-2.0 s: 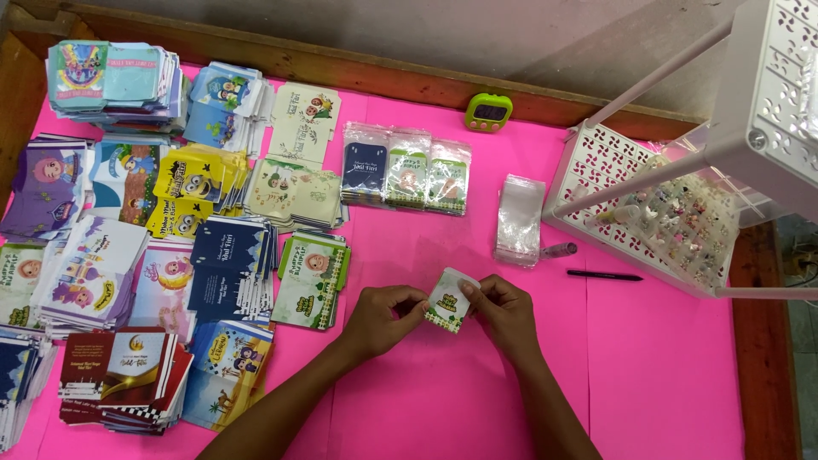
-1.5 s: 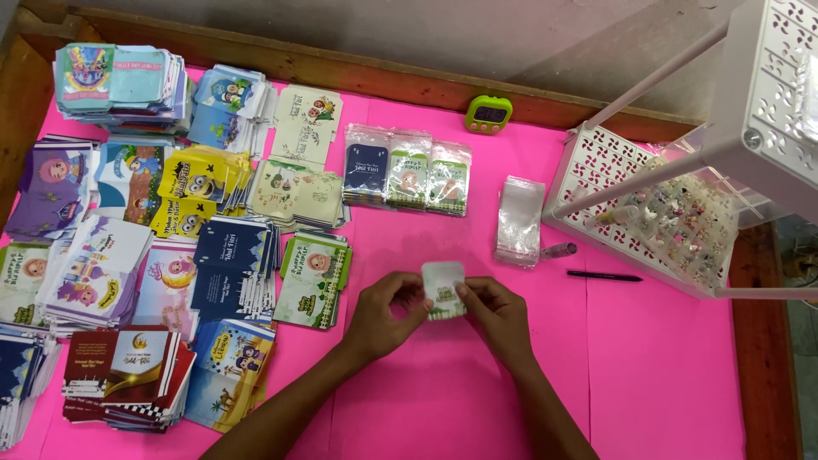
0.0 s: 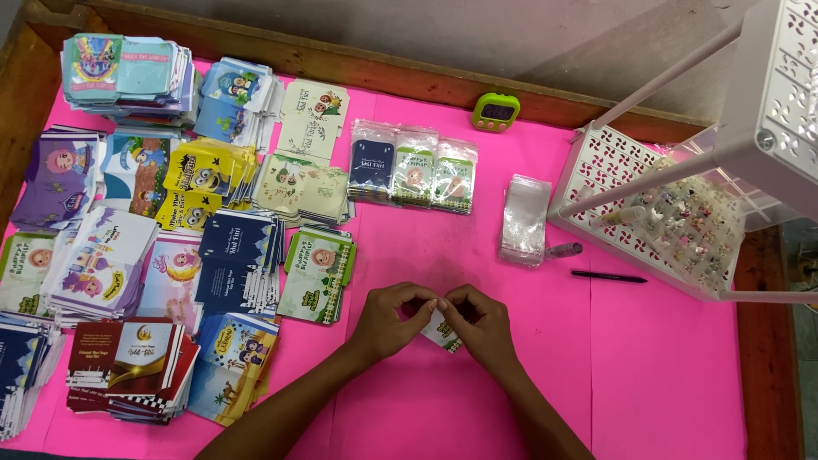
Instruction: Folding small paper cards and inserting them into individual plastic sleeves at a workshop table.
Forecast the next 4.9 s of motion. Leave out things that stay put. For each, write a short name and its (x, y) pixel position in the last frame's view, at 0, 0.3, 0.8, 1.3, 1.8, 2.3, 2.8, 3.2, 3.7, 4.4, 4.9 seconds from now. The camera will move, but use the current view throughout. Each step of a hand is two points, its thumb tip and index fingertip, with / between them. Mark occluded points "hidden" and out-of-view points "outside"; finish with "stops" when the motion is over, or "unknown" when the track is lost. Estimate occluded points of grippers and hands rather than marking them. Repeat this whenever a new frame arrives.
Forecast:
folded green Eid card: (444, 327) (443, 327) (444, 327) (440, 329) (422, 308) (437, 298) (439, 317) (431, 313) (430, 301) (451, 287) (442, 273)
left hand: (430, 303)/(439, 304) (427, 303)/(439, 301) (430, 304)/(439, 301) (429, 297)/(434, 302) (408, 273)/(412, 280) (445, 318)/(444, 320) (436, 299)/(436, 289) (424, 285)/(423, 283) (413, 277)/(414, 275) (428, 290)/(427, 297) (423, 282)/(423, 289)
right hand: (441, 301)/(440, 309) (440, 301)/(438, 307) (441, 304)/(439, 307) (441, 305)/(437, 310) (447, 307)/(445, 311) (462, 290)/(449, 301) (445, 302)/(436, 301) (449, 306)/(443, 309) (447, 296)/(445, 292) (438, 306)/(450, 277) (467, 292)/(478, 269)

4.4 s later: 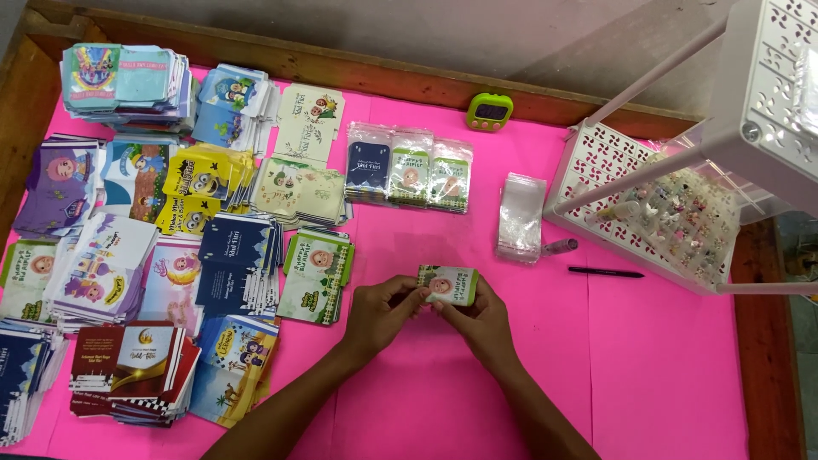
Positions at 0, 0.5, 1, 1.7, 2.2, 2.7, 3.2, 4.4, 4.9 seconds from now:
folded green Eid card: (447, 285) (438, 271) (447, 322) (445, 316) (443, 322) (445, 325) (432, 306) (444, 296) (437, 294)
clear plastic sleeve: hidden hidden hidden hidden hidden hidden hidden (455, 237) (391, 264)
left hand: (424, 288)/(424, 295) (419, 281)/(419, 288) (432, 302)/(437, 309) (425, 295)/(425, 291) (434, 303)/(437, 299) (435, 307)/(442, 302) (414, 282)/(418, 280) (427, 294)/(420, 265) (394, 265)/(384, 239)
right hand: (434, 304)/(446, 275) (463, 290)/(473, 267) (451, 301)/(446, 293) (446, 298)/(441, 296) (440, 303)/(435, 306) (441, 305)/(441, 312) (453, 298)/(448, 298) (474, 287)/(478, 255) (438, 305)/(449, 272)

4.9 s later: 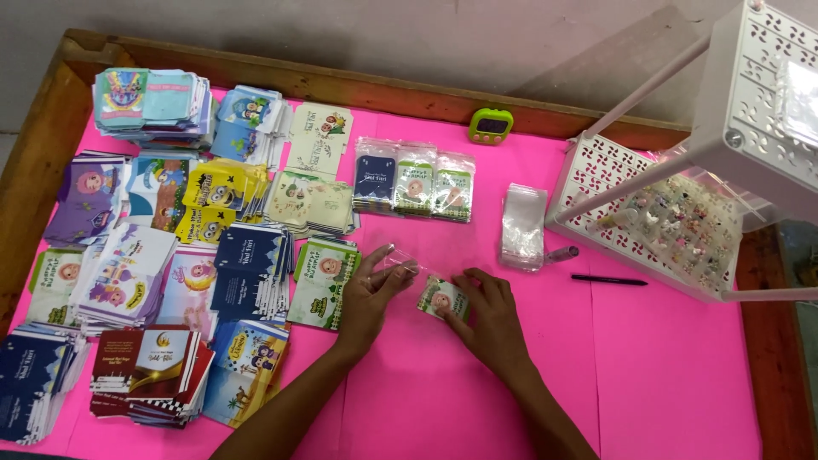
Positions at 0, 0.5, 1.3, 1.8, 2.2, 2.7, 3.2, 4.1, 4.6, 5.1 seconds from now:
folded green Eid card: (444, 300) (449, 297) (431, 295) (433, 292) (446, 293) (448, 288) (447, 289) (447, 290) (417, 259) (438, 291)
clear plastic sleeve: (399, 270) (395, 272) (411, 277) (432, 291) (444, 294) (457, 298) (456, 300) (458, 300) (422, 254) (438, 280)
left hand: (401, 270)/(392, 247) (402, 269)/(398, 250) (415, 278)/(411, 249) (433, 294)/(425, 261) (430, 295)/(424, 282) (437, 299)/(429, 279) (429, 290)/(428, 282) (419, 285)/(420, 269) (413, 283)/(405, 272) (446, 310)/(441, 286)
right hand: (445, 311)/(455, 279) (450, 301)/(451, 291) (446, 310)/(445, 301) (457, 311)/(456, 297) (459, 304)/(473, 297) (458, 303)/(469, 292) (454, 301)/(469, 295) (454, 302)/(468, 296) (488, 284)/(479, 271) (454, 307)/(451, 303)

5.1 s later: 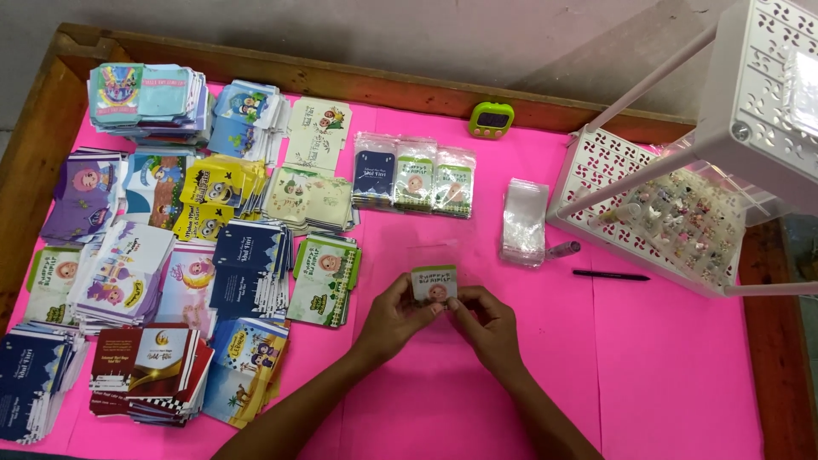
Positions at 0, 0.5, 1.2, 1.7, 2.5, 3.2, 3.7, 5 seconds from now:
folded green Eid card: (435, 289) (425, 319) (421, 310) (446, 279) (436, 274) (469, 316) (456, 290) (452, 185)
clear plastic sleeve: (435, 277) (420, 309) (415, 300) (444, 269) (434, 265) (472, 308) (458, 280) (453, 180)
left hand: (443, 308)/(437, 283) (438, 302)/(436, 295) (430, 288)/(426, 286) (438, 301)/(431, 300) (427, 294)/(424, 296) (444, 329)/(442, 329) (436, 307)/(435, 307) (430, 305)/(428, 282)
right hand: (450, 305)/(447, 301) (441, 309)/(434, 311) (437, 317)/(434, 303) (458, 298)/(454, 290) (482, 288)/(494, 274) (447, 305)/(453, 300) (456, 295)/(456, 291) (440, 221)/(447, 188)

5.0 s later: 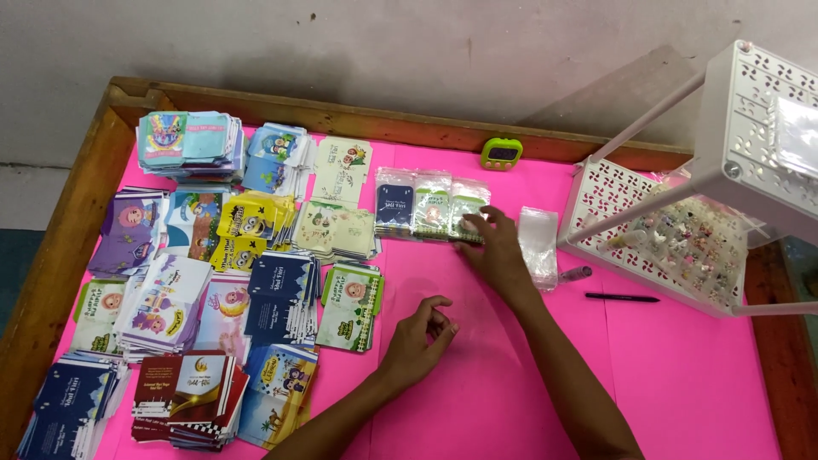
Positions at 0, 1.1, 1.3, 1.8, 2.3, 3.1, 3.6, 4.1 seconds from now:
unfolded green card with white back: (350, 308) (350, 308) (350, 308) (350, 308) (358, 310) (357, 307) (454, 333) (454, 319)
left hand: (455, 328)/(451, 306) (431, 307)/(428, 300) (395, 301)/(366, 284) (373, 297)/(366, 304) (368, 300)/(367, 299) (372, 299)/(370, 305) (463, 303)/(465, 299) (460, 330)/(470, 320)
right hand: (459, 248)/(465, 217) (457, 319)/(453, 309) (462, 320)/(457, 312) (450, 328)/(449, 319) (450, 328)/(448, 320) (453, 324)/(451, 318) (554, 298)/(601, 294) (567, 283)/(590, 286)

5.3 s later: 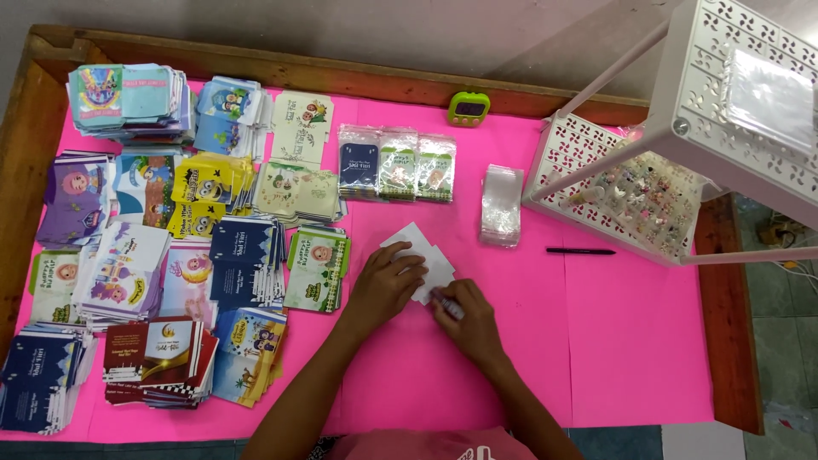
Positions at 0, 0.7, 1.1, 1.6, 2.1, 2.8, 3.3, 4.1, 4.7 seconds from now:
small grey glue stick: (447, 304) (442, 257) (455, 297) (459, 291) (442, 258) (465, 290) (459, 283) (441, 254) (438, 315)
right hand: (437, 301)/(442, 295) (434, 255)/(440, 250) (446, 294)/(454, 291) (447, 287)/(456, 283) (432, 256)/(438, 250) (452, 287)/(461, 280) (446, 281)/(454, 276) (428, 253)/(437, 248) (426, 312)/(433, 306)

